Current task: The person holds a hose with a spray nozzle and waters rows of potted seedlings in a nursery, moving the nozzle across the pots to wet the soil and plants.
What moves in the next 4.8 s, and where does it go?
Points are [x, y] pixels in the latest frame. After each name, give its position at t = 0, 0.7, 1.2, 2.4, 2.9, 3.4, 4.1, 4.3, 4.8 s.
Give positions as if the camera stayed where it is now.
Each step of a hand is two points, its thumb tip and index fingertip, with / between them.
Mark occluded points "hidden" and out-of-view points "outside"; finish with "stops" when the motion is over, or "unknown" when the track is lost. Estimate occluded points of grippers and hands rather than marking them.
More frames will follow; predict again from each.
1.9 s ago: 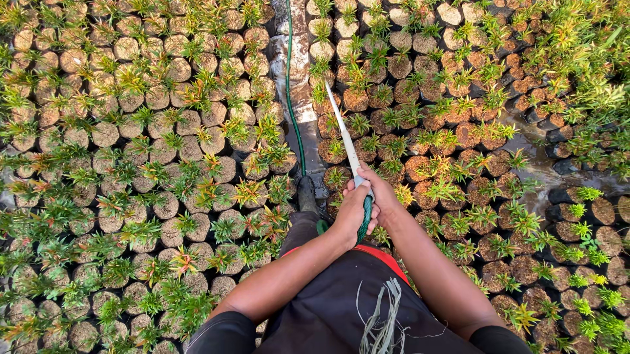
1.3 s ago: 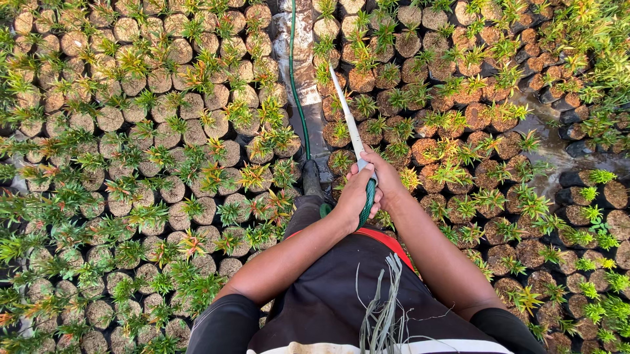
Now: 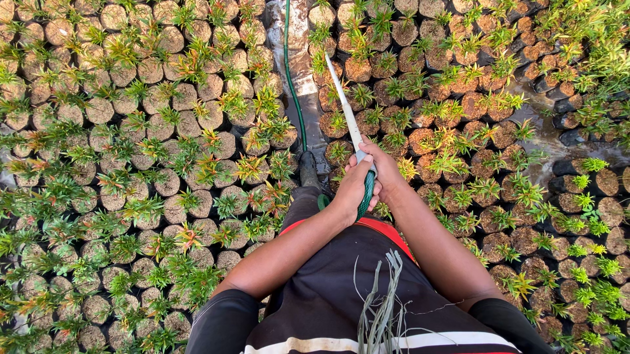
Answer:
green hose with white spray nozzle: [352, 128] [357, 129] [363, 132] [367, 134] [367, 134] [369, 135] [368, 107] [368, 101] [373, 76]
left hand: [368, 158]/[374, 171] [368, 197]/[373, 206] [375, 201]/[377, 212] [378, 203]/[380, 212] [380, 204]/[383, 211] [382, 202]/[386, 214] [382, 176]/[389, 188] [385, 166]/[393, 179] [397, 138]/[406, 151]
right hand: [362, 145]/[362, 135] [367, 146]/[359, 133] [372, 152]/[365, 136] [378, 155]/[369, 141] [379, 156]/[368, 141] [381, 154]/[367, 139] [379, 127]/[369, 111] [379, 117]/[370, 104] [388, 90]/[375, 83]

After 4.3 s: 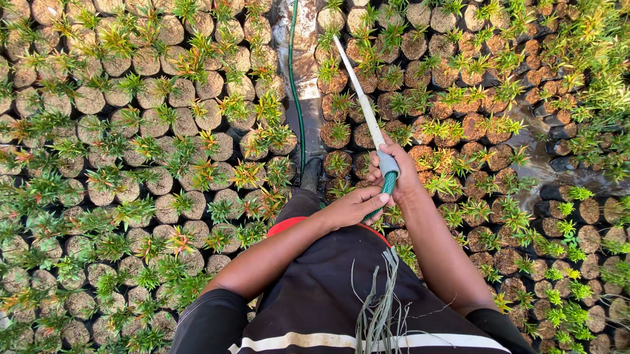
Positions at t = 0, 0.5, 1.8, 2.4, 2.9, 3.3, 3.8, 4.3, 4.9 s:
green hose with white spray nozzle: [374, 128] [382, 102] [374, 85] [368, 101] [367, 110] [365, 116] [349, 112] [335, 115] [327, 117]
left hand: [386, 197]/[392, 208] [401, 170]/[408, 182] [394, 151]/[400, 166] [384, 163]/[391, 178] [383, 175]/[389, 190] [378, 174]/[388, 191] [348, 142]/[360, 170] [331, 151]/[339, 172] [315, 152]/[324, 167]
right hand: [385, 145]/[375, 128] [396, 119]/[383, 107] [388, 100]/[379, 93] [377, 117]/[371, 106] [376, 128]/[371, 115] [374, 133]/[368, 119] [353, 133]/[351, 116] [332, 138]/[330, 120] [318, 140]/[323, 123]

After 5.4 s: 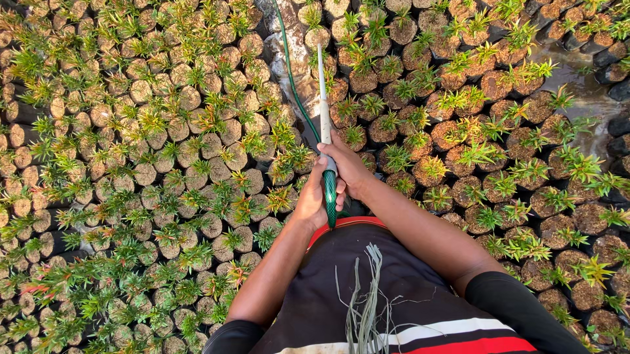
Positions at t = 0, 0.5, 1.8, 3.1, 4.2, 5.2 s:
green hose with white spray nozzle: [326, 123] [325, 123] [327, 121] [329, 120] [351, 113] [351, 115]
left hand: [320, 159]/[336, 176] [321, 157]/[336, 170] [327, 154]/[339, 161] [331, 152]/[345, 161] [353, 142]/[365, 161] [354, 146]/[363, 161]
right hand: [322, 146]/[330, 128] [323, 145]/[331, 128] [327, 143]/[333, 126] [331, 139]/[340, 126] [353, 132]/[356, 116] [353, 135]/[357, 121]

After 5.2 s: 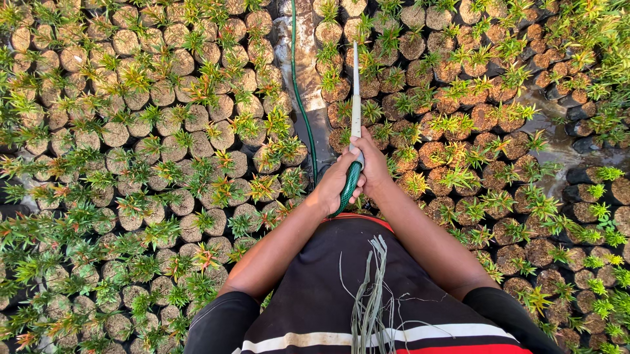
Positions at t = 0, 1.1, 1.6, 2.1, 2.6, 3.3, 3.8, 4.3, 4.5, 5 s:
left hand: [355, 150]/[360, 166] [354, 152]/[358, 173] [352, 153]/[357, 173] [351, 153]/[356, 173] [351, 153]/[355, 173] [355, 153]/[361, 170] [355, 152]/[360, 170] [352, 149]/[356, 170] [350, 148]/[354, 168] [356, 136]/[361, 160]

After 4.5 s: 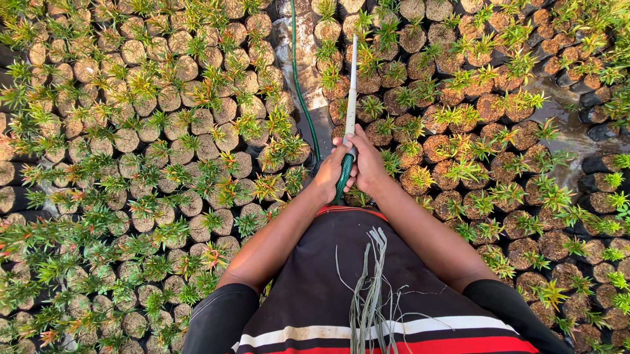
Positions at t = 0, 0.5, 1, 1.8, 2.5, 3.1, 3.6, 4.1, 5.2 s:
green hose with white spray nozzle: [350, 112] [354, 104] [393, 110] [413, 112] [409, 110] [407, 109] [406, 110] [408, 104] [341, 72]
left hand: [348, 143]/[353, 163] [353, 131]/[359, 155] [391, 195]/[386, 199] [416, 203]/[414, 207] [410, 198]/[410, 199] [407, 196]/[405, 201] [406, 196]/[402, 200] [399, 188]/[400, 191] [325, 99]/[330, 120]
right hand: [352, 135]/[354, 123] [357, 123]/[355, 111] [404, 125]/[396, 114] [434, 130]/[419, 119] [428, 127]/[415, 116] [424, 126]/[414, 114] [424, 126]/[412, 114] [420, 120]/[415, 111] [327, 98]/[331, 92]

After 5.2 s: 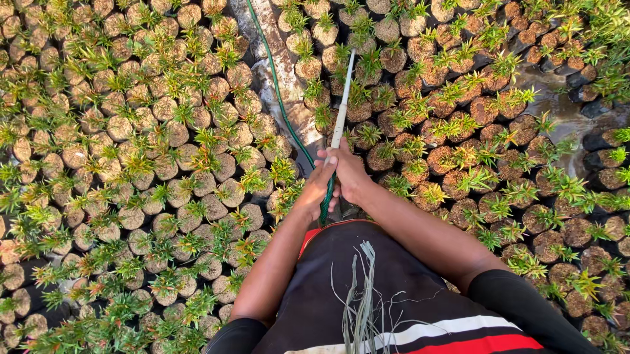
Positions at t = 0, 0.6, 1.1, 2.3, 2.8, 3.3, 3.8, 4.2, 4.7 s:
green hose with white spray nozzle: [340, 124] [338, 119] [349, 107] [338, 122] stops
left hand: [332, 158]/[340, 175] [319, 215]/[324, 213] [294, 167]/[271, 166] [334, 156]/[335, 170] [324, 156]/[333, 168] [323, 160]/[330, 174] [319, 160]/[324, 177] stops
right hand: [331, 150]/[331, 140] [327, 141]/[329, 132] [345, 117]/[347, 119] [330, 143]/[342, 134] [327, 145]/[335, 134] [330, 147]/[333, 137] [332, 144]/[332, 132] [327, 142]/[325, 135] [330, 144]/[327, 136]

